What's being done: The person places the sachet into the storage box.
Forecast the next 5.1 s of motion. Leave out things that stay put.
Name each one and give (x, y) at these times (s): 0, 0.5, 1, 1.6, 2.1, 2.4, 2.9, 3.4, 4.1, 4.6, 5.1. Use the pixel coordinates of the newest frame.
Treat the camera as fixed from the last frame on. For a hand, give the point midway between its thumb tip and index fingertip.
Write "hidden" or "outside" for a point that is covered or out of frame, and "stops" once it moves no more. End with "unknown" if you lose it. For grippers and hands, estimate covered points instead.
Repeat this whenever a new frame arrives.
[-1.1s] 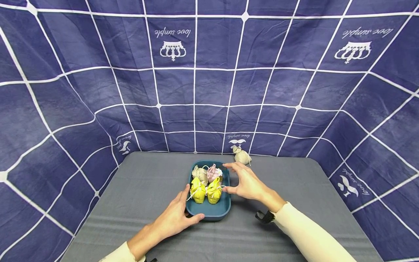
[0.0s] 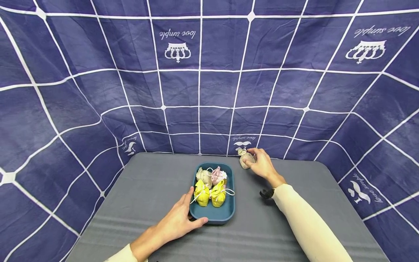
beige drawstring sachet: (246, 159) (246, 159) (248, 162) (250, 167) (250, 169) (250, 169) (248, 171) (244, 175) (232, 182) (223, 191) (220, 197)
right hand: (245, 156) (244, 156) (247, 162) (246, 166) (248, 169) (248, 169) (246, 171) (241, 175) (229, 182) (220, 191) (216, 198)

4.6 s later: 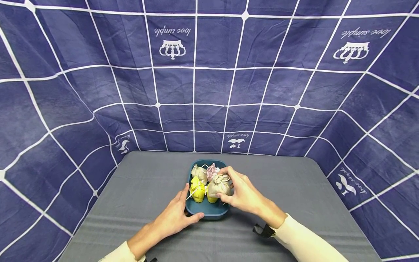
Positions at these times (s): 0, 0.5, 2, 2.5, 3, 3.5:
beige drawstring sachet: (219, 186) (216, 193) (214, 206) stops
right hand: (216, 187) (212, 194) (211, 200) (216, 196) (230, 191) (238, 188)

